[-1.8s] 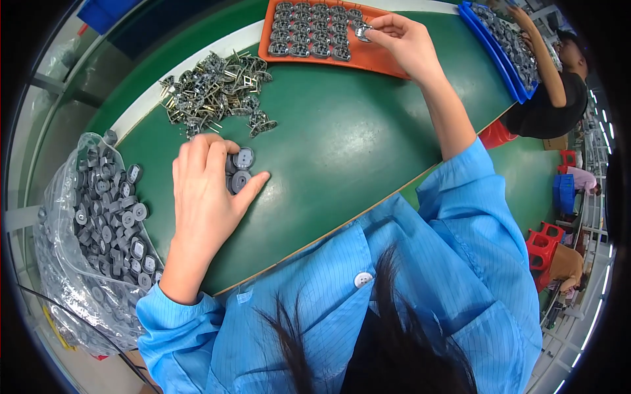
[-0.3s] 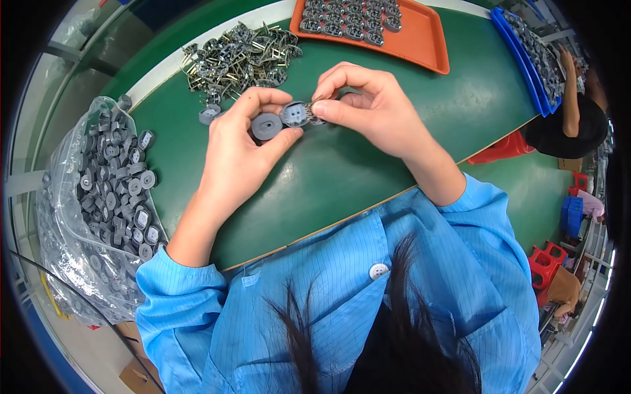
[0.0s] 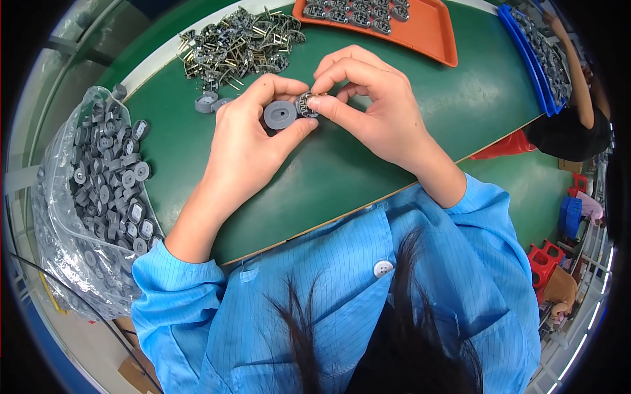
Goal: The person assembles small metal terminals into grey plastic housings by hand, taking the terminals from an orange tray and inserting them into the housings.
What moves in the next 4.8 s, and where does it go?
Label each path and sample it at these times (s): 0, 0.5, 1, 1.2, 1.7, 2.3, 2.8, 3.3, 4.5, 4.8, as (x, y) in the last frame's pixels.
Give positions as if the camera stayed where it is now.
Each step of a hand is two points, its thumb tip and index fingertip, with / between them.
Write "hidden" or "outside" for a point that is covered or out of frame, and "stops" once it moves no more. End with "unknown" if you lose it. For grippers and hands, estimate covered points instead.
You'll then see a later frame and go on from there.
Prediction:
grey plastic housing: (308, 105) (316, 117) (313, 116) (316, 113) (398, 30) (401, 24) stops
grey plastic housing: (280, 115) (281, 123) (280, 124) (278, 111) (262, 89) (222, 70) (269, 103) (293, 114) (398, 40) (400, 39)
metal two-pin terminal: (309, 103) (310, 120) (307, 117) (319, 124) (400, 26) (396, 22) (396, 22) (396, 22) hidden hidden
metal two-pin terminal: hidden hidden hidden hidden hidden (267, 100) (298, 104) (295, 113) (397, 40) (399, 39)
left hand: (312, 123)/(300, 95) (317, 136)/(308, 104) (316, 132)/(306, 102) (298, 109)/(290, 85) (260, 92)/(275, 75) (206, 61)/(226, 51) (291, 116)/(280, 79) (308, 129)/(297, 97) (268, 171)/(255, 134) (265, 167)/(256, 137)
right hand: (314, 99)/(321, 91) (316, 111)/(323, 104) (318, 117)/(320, 100) (327, 119)/(326, 105) (400, 30)/(407, 29) (268, 90)/(282, 88) (298, 95)/(299, 90) (297, 112)/(306, 95) (397, 42)/(405, 40) (350, 52)/(353, 40)

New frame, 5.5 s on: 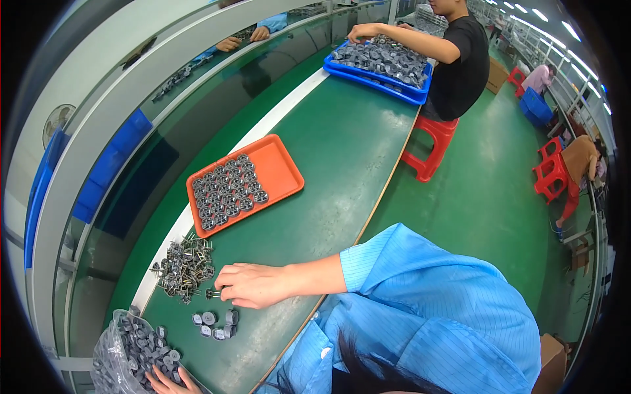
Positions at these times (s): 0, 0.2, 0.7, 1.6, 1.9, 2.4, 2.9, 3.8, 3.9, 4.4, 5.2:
grey plastic housing: hidden hidden hidden (237, 312) (210, 271) (233, 273) (241, 271) (266, 146) (264, 144) (259, 149) (249, 159)
grey plastic housing: hidden hidden hidden hidden (194, 293) (214, 285) (216, 283) (239, 286) (245, 289) (240, 288) (224, 283)
metal two-pin terminal: (210, 294) (209, 293) (208, 299) (228, 259) (229, 254) (229, 273) (239, 271) (263, 147) (261, 144) hidden hidden
metal two-pin terminal: hidden hidden hidden hidden hidden hidden hidden hidden hidden (213, 268) (239, 265)
left hand: (183, 367)/(153, 366) (180, 355)/(156, 354) (177, 334)/(165, 330) (242, 318)/(227, 303) (213, 275)/(207, 267) (226, 280)/(226, 265) (229, 282)/(226, 265) (250, 287)/(248, 273) (254, 288)/(249, 272) (250, 288)/(246, 272) (243, 282)/(224, 269)
right hand: (237, 305)/(227, 301) (235, 304)/(225, 301) (235, 307)/(226, 303) (232, 259)/(242, 252) (232, 253)/(231, 246) (229, 271)/(228, 266) (234, 270)/(233, 264) (262, 146)/(262, 139) (258, 146)/(259, 140) (210, 202)/(210, 194) (243, 262)/(242, 258)

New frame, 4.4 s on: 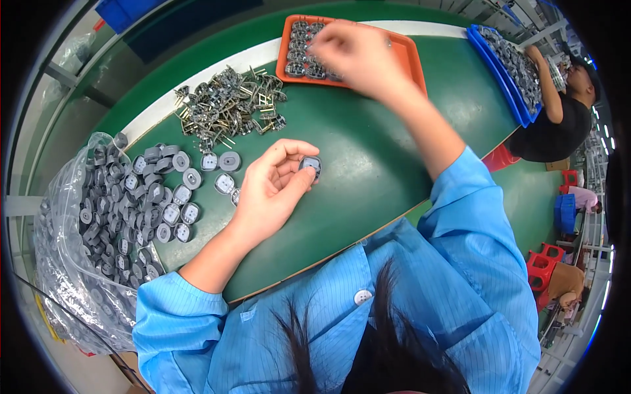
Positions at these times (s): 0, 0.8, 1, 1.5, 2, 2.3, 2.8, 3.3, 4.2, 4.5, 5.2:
grey plastic housing: (310, 166) (293, 148) (305, 156) (311, 160) (319, 186) (391, 64) (389, 52) stops
grey plastic housing: hidden hidden hidden hidden hidden hidden (226, 157) (257, 162) (303, 170) (308, 165) (393, 66)
grey plastic housing: hidden hidden hidden hidden hidden hidden hidden (242, 187) (280, 178) (284, 161) (294, 170)
metal two-pin terminal: (275, 123) (326, 137) (307, 155) (311, 160) (323, 183) (394, 61) (390, 50) hidden hidden hidden hidden
metal two-pin terminal: hidden hidden hidden hidden hidden hidden (284, 135) (305, 152) (302, 169) (308, 168) (393, 65)
left hand: (310, 172)/(315, 151) (307, 161)/(290, 131) (314, 167)/(302, 141) (319, 174)/(311, 148) (317, 198)/(317, 178) (292, 166)/(285, 141) (230, 165)/(225, 144) (235, 140)/(268, 141) (298, 185)/(301, 154) (293, 171)/(289, 152) (299, 181)/(289, 145)
right hand: (317, 51)/(318, 44) (322, 137)/(320, 132) (310, 153)/(311, 145) (316, 159)/(317, 147) (324, 189)/(331, 176) (395, 64)/(401, 58) (390, 41)/(395, 36) (315, 165)/(313, 152) (306, 165)/(304, 159) (317, 170)/(314, 158) (393, 65)/(397, 59)

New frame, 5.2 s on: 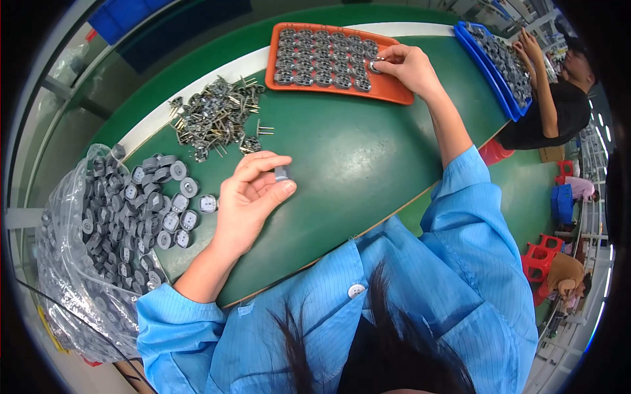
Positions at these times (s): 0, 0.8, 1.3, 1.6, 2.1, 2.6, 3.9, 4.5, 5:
grey plastic housing: (283, 174) (278, 171) (283, 170) (283, 173) (291, 179) (298, 185) (382, 73) (380, 76) (376, 69)
metal two-pin terminal: (363, 84) (363, 84) (363, 84) (363, 84) (363, 84) (363, 84) hidden (357, 127) (353, 131)
metal two-pin terminal: (262, 129) (299, 128) (300, 173) (284, 172) (291, 178) (298, 184) (381, 71) stops
left hand: (288, 185)/(277, 151) (293, 178)/(276, 152) (294, 184)/(283, 160) (294, 182)/(285, 158) (298, 188)/(291, 161) (305, 195)/(298, 169) (280, 171)/(284, 162) (353, 137)/(357, 129) (338, 137)/(342, 132)
right hand: (376, 65)/(379, 58) (310, 127)/(310, 120) (293, 165)/(294, 159) (284, 167)/(286, 157) (296, 178)/(295, 163) (300, 186)/(298, 170) (386, 74)/(388, 68) (382, 73)/(387, 70) (357, 119)/(351, 113)

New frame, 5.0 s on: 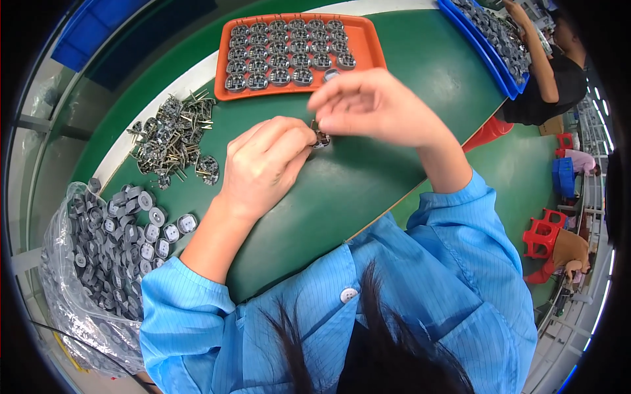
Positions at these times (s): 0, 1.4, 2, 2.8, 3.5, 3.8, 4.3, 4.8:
grey plastic housing: hidden hidden hidden hidden (208, 185) (209, 178) (237, 179) (249, 174)
grey plastic housing: hidden hidden hidden hidden (206, 174) (196, 174) (221, 177) (227, 170)
metal two-pin terminal: (319, 136) (332, 70) (328, 68) (321, 75) stops
metal two-pin terminal: hidden hidden hidden hidden (251, 117) (260, 118) (280, 131) (261, 162)
right hand: (321, 123)/(316, 115) (334, 68)/(339, 60) (331, 68)/(333, 51) (239, 163)/(223, 149) (265, 135)/(276, 126) (255, 127)/(247, 109) (276, 131)/(277, 123) (263, 163)/(262, 156)

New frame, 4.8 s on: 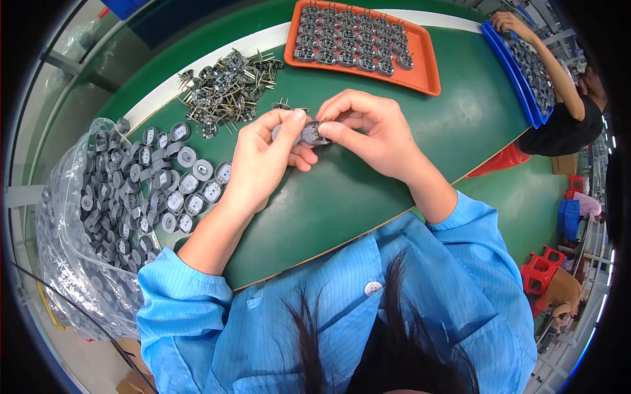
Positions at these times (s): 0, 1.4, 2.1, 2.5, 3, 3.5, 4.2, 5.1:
grey plastic housing: (315, 134) (401, 72) stops
grey plastic housing: (282, 133) (331, 158) (294, 134) (307, 141) (307, 148) (308, 150) (363, 125) (414, 40)
grey plastic housing: hidden hidden (225, 172) (225, 172) (225, 172) (225, 172) (225, 172) (240, 164)
grey plastic housing: hidden hidden (212, 191) (212, 191) (212, 191) (212, 191) (212, 191) (221, 175)
metal two-pin terminal: (317, 132) (401, 70) hidden hidden hidden hidden hidden hidden
metal two-pin terminal: (302, 109) (302, 109) (302, 109) (341, 128) (309, 147) (310, 148) (359, 127) hidden
metal two-pin terminal: (282, 105) (282, 105) (282, 105) (282, 105) (282, 105) (282, 105) (282, 105) (299, 116)
left hand: (303, 116)/(311, 126) (332, 172)/(322, 137) (308, 149)/(301, 112) (317, 154)/(307, 124) (321, 158)/(311, 134) (321, 163)/(314, 139) (330, 180)/(324, 136) (228, 181)/(225, 156)
right hand: (323, 131)/(321, 124) (402, 72)/(410, 65) (338, 106)/(336, 99) (330, 123)/(333, 119) (314, 143)/(314, 133) (317, 143)/(323, 137) (369, 125)/(364, 108) (292, 114)/(287, 105)

